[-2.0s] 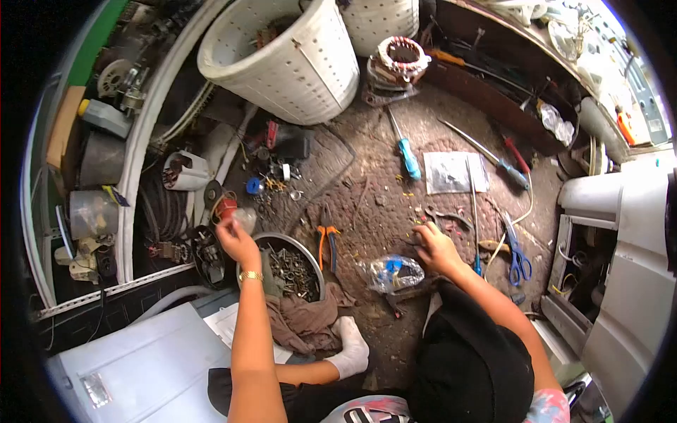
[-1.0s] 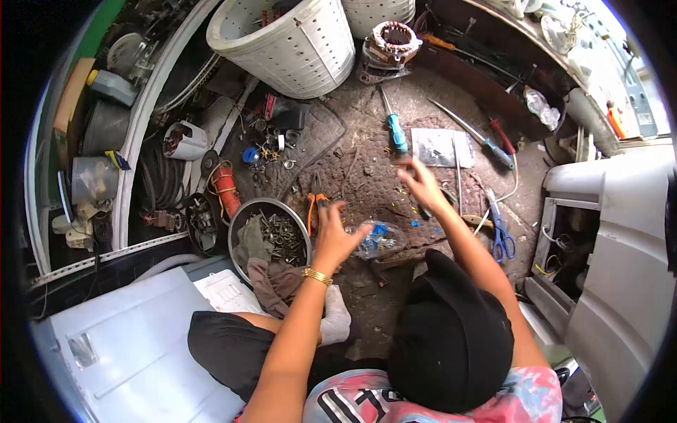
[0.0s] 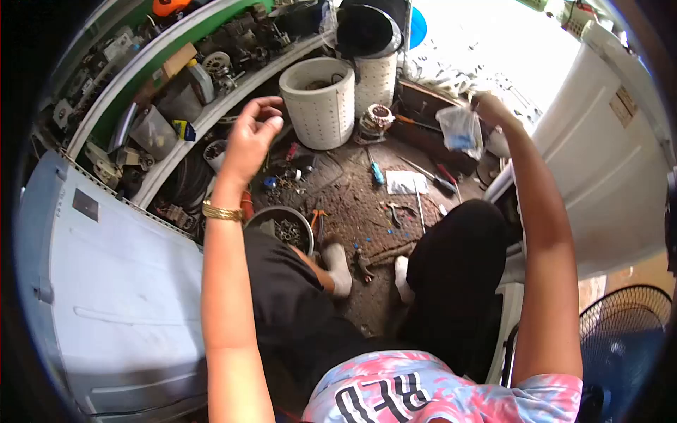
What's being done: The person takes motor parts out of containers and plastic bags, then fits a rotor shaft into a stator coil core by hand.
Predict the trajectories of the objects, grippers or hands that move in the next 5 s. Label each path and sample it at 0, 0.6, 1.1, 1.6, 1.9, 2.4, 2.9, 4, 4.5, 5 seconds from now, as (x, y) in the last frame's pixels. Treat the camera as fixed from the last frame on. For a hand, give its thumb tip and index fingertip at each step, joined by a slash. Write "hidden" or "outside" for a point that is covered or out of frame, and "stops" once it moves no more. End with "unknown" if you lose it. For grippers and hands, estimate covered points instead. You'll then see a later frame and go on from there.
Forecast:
clear zip bag with blue parts: (461, 131) (501, 139) (479, 123) (447, 147) (428, 142) (408, 140) stops
left hand: (280, 119)/(281, 102) (306, 135)/(299, 124) (298, 124)/(290, 115) (289, 117)/(295, 112) (312, 108)/(321, 98) (280, 111)/(289, 99) (276, 122)/(281, 115) (250, 136)/(256, 130) stops
right hand: (477, 106)/(472, 104) (519, 74)/(515, 74) (512, 87)/(507, 87) (462, 130)/(462, 133) (441, 121)/(441, 124) (476, 91)/(469, 89) (538, 252)/(518, 257) (552, 370)/(527, 359) (550, 350)/(525, 335) (564, 358)/(541, 345)

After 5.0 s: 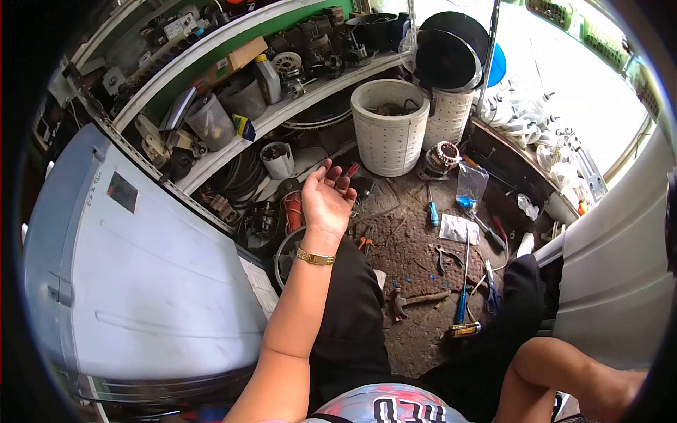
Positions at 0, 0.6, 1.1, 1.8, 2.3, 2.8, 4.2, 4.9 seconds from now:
left hand: (321, 169)/(328, 164) (316, 169)/(323, 164) (314, 169)/(322, 164) (306, 172)/(314, 167) (305, 169)/(315, 163) (442, 270)/(446, 252) (577, 332)/(584, 288) (450, 278)/(467, 254)
right hand: outside outside outside outside outside (461, 265)/(467, 255) (457, 273)/(457, 259) (454, 271)/(455, 258)

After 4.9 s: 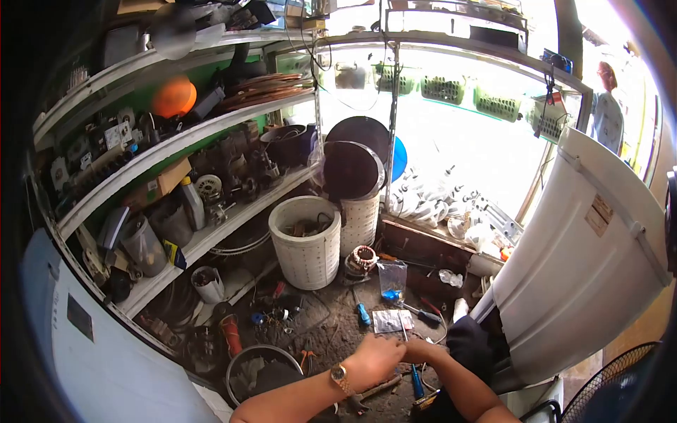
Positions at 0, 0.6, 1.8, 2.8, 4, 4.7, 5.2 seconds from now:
white perforated tub of motor parts: (306, 241) (306, 241) (297, 245) (308, 256) (304, 232) (307, 240) (307, 240)
silver cylindrical rotor: hidden hidden hidden hidden (314, 229) (438, 291) (440, 306)
left hand: (390, 373)/(399, 351) (384, 373)/(391, 352) (311, 287)/(307, 264) (322, 304)/(317, 286) (322, 266)/(319, 246) (312, 324)/(313, 309) (306, 322)/(304, 309)
right hand: (396, 361)/(393, 350) (393, 364)/(392, 353) (385, 347)/(381, 332) (283, 273)/(285, 269) (324, 231)/(316, 222) (446, 292)/(440, 286) (449, 300)/(438, 300)

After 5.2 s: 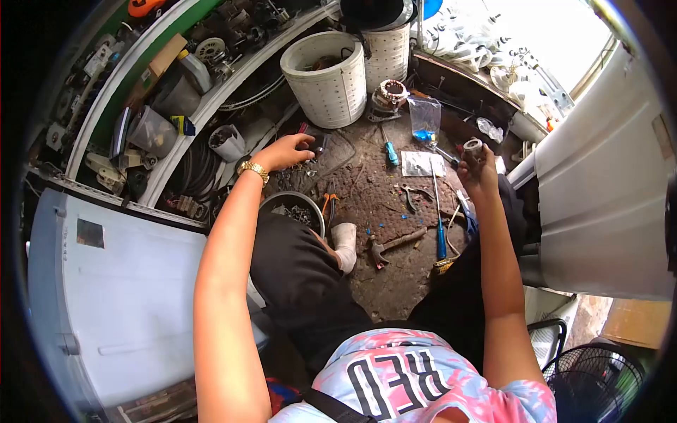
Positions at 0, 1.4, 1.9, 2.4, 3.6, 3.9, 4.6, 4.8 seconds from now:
silver cylindrical rotor: (473, 150) (446, 137) (468, 119) (479, 123) (486, 129) stops
copper-wound stator core: hidden hidden hidden hidden hidden (214, 142) (355, 200) (355, 200)
left hand: (312, 156)/(312, 141) (232, 161)/(227, 163) (223, 142)/(217, 141) (211, 133)/(210, 138) (227, 132)/(218, 142) (204, 133)/(205, 136) (343, 169)/(343, 166) (278, 136)/(273, 130)
right hand: (484, 145)/(471, 142) (457, 133)/(446, 136) (478, 118)/(465, 122) (487, 122)/(476, 125) (494, 128)/(484, 130) stops

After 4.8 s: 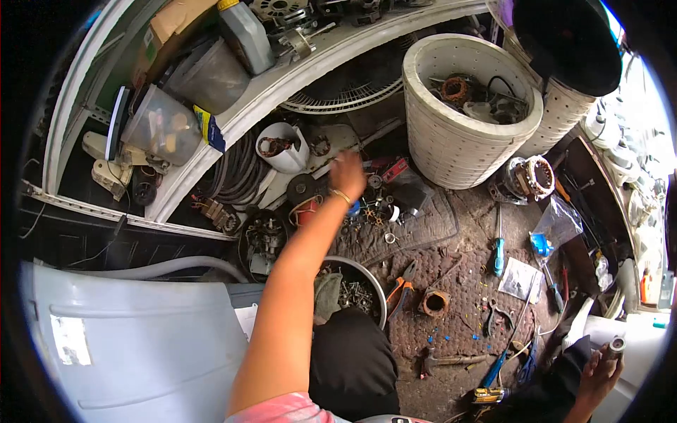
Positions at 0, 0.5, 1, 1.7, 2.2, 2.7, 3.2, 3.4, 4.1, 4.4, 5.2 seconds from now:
silver cylindrical rotor: (615, 348) (615, 346) (615, 350) (595, 374) (590, 373) (570, 382) (561, 390) (539, 399) outside (492, 416) (500, 407)
copper-wound stator core: (434, 304) (434, 304) (434, 304) (434, 304) (434, 304) (434, 304) (439, 306) (480, 353) (479, 397) (484, 401) (475, 403)
small white plastic container of coils: (284, 147) (284, 147) (284, 147) (291, 152) (390, 196) (476, 222) stops
left hand: (362, 173)/(356, 160) (329, 165)/(325, 146) (281, 156)/(280, 151) (292, 173)/(293, 158) (389, 224)/(393, 214) (473, 274)/(475, 259) (453, 313)/(444, 300) (473, 357)/(486, 349) (476, 400)/(496, 396) (478, 402)/(499, 401) (468, 414)/(475, 404)
right hand: (620, 357)/(613, 345) (619, 356)/(615, 342) (622, 358)/(615, 345) (603, 380)/(594, 372) (599, 380)/(590, 370) (577, 389)/(575, 370) (564, 398)/(559, 385) (536, 409)/(544, 388) outside/(510, 418) (499, 419)/(517, 395) (494, 415)/(509, 405)

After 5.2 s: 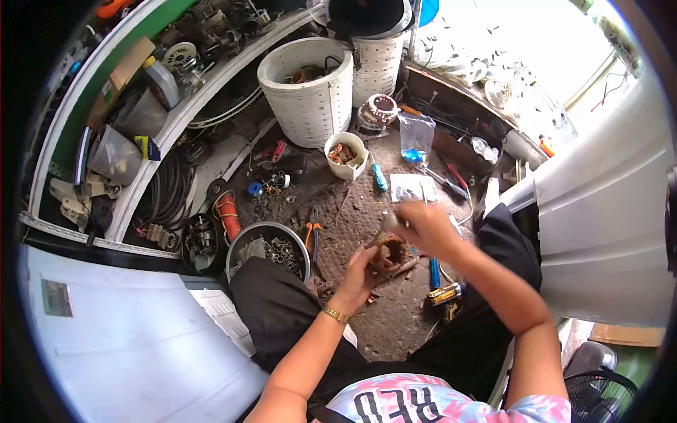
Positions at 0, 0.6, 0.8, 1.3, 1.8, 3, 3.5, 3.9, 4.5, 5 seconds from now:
copper-wound stator core: (389, 253) (382, 276) (388, 279) (376, 224) (338, 215) (342, 219) (342, 219) (341, 216) (297, 168) (254, 163)
silver cylindrical rotor: hidden hidden hidden hidden hidden hidden hidden (317, 43) (296, 161) (249, 158)
left hand: (376, 249)/(382, 245) (368, 276)/(374, 265) (377, 283)/(381, 269) (385, 231)/(374, 215) (341, 227)/(348, 211) (343, 228)/(349, 215) (344, 227)/(350, 214) (342, 224)/(349, 215) (282, 167)/(292, 154) (233, 164)/(247, 143)
right hand: (392, 232)/(402, 220) (409, 224)/(407, 220) (419, 248)/(415, 243) (406, 196)/(401, 190) (323, 53)/(324, 51) (322, 76)/(317, 73) (325, 70)/(328, 64) (314, 49)/(318, 47) (306, 165)/(299, 154) (262, 148)/(253, 138)

